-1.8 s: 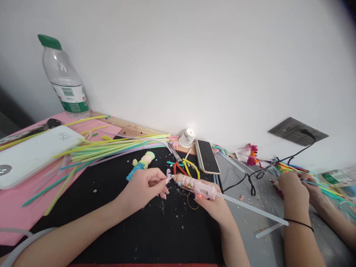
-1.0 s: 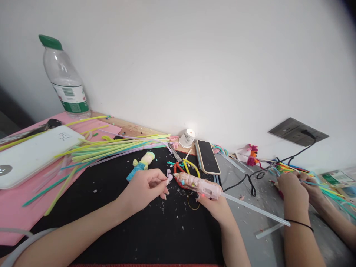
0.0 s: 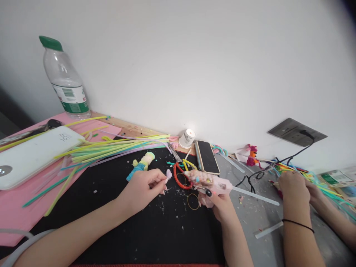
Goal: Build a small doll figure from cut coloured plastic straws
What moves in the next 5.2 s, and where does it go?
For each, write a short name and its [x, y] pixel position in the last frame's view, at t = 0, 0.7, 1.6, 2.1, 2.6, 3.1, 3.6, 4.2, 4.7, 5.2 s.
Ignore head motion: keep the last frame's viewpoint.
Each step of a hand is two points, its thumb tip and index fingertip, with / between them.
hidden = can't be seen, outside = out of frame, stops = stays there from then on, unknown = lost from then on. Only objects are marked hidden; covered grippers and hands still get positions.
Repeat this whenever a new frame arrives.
pink hot glue gun: [212, 184] [245, 189] [241, 198] stops
small lilac doll part: [169, 177] [156, 161] [165, 173] stops
left hand: [166, 181]/[165, 188] [154, 168]/[153, 172] [161, 177]/[161, 186] [164, 178]/[162, 187] stops
right hand: [207, 189]/[202, 188] [245, 197]/[245, 192] [191, 164]/[186, 165] [188, 167]/[184, 169] [187, 167]/[184, 170] [183, 172]/[178, 172] [179, 178]/[174, 184] [180, 177]/[173, 185] [184, 187]/[177, 189] [182, 184]/[176, 188]

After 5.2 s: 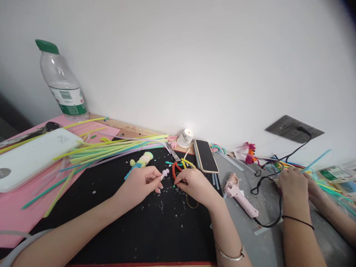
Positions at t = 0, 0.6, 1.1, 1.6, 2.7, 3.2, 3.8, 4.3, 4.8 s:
tiny green bead: [174, 186] hidden hidden [172, 182] [167, 173] [167, 173] [166, 173] [167, 173] hidden
right hand: [180, 183]/[174, 187] [180, 184]/[174, 188] [180, 183]/[176, 188] [177, 180]/[173, 183] [170, 173]/[167, 176] stops

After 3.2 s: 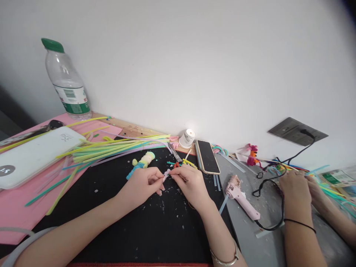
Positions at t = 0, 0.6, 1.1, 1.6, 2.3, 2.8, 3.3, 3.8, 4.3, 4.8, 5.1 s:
small lilac doll part: [166, 175] [166, 174] [166, 175] [166, 176] [167, 176] [167, 174] [167, 175] [169, 178] [168, 173] [160, 163] [160, 163]
tiny green bead: [169, 174] [168, 174] [169, 174] hidden hidden hidden hidden [169, 177] [169, 173] [161, 161] [161, 161]
left hand: [166, 179]/[163, 185] [165, 177]/[163, 183] [166, 179]/[163, 185] [166, 180]/[163, 187] [164, 180]/[161, 188] [165, 177]/[162, 187] [165, 179]/[162, 189] [166, 181]/[164, 190] [165, 176]/[162, 185] [160, 166]/[157, 173] [160, 166]/[158, 173]
right hand: [173, 173]/[168, 175] [173, 174]/[168, 176] [173, 174]/[168, 175] [172, 174]/[167, 176] [174, 174]/[169, 175] [176, 174]/[171, 175] [175, 174]/[170, 177] [189, 163]/[185, 166] [183, 176]/[174, 164] [183, 177]/[178, 184] [207, 164]/[201, 178]

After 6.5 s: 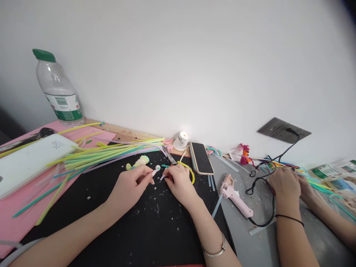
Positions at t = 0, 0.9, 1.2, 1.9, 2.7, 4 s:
small lilac doll part: [157, 169] [163, 174] [163, 176] [160, 169] [162, 177] [161, 181]
tiny green bead: [158, 168] [164, 174] [165, 175] hidden hidden hidden
left hand: [153, 174]/[153, 178] [156, 177]/[159, 184] [156, 177]/[160, 183] [154, 172]/[154, 184] [156, 178]/[158, 187] [164, 182]/[164, 192]
right hand: [167, 178]/[164, 177] [163, 178]/[162, 171] [163, 177]/[163, 175] [167, 169]/[163, 173] [165, 174]/[165, 177] [163, 176]/[160, 178]

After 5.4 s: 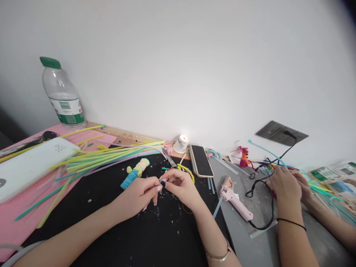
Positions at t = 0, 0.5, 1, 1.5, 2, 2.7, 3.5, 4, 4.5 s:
small lilac doll part: [161, 186] [170, 172] [170, 170] [168, 170] [167, 174] [168, 173] [162, 183] stops
yellow, blue and green doll figure: [136, 172] [139, 168] [144, 175] [154, 181] [156, 183] [156, 184] [151, 173] stops
left hand: [164, 186]/[158, 198] [145, 169]/[144, 157] [154, 172]/[153, 160] [157, 171]/[157, 163] [161, 179]/[160, 166] [161, 180]/[161, 167] [158, 183]/[162, 186] [157, 183]/[160, 188] [158, 181]/[159, 188]
right hand: [162, 183]/[162, 181] [169, 172]/[172, 173] [171, 170]/[172, 170] [170, 171]/[172, 172] [170, 172]/[172, 174] [174, 170]/[174, 173] [164, 178]/[166, 177] [163, 180]/[165, 180] [163, 181]/[164, 180]

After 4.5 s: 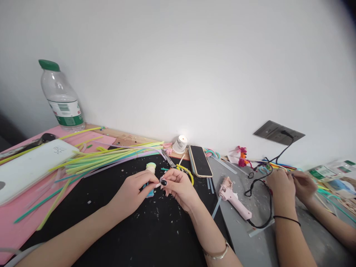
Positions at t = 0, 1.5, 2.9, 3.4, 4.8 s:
small lilac doll part: [160, 183] [161, 190] [167, 171] [168, 171] [155, 175]
left hand: [157, 182]/[158, 189] [159, 187]/[157, 194] [154, 183]/[153, 162] [160, 185]/[159, 175] [158, 174]/[159, 182]
right hand: [162, 181]/[164, 180] [162, 184]/[163, 184] [168, 171]/[169, 174] [170, 172]/[173, 171] [164, 177]/[166, 166]

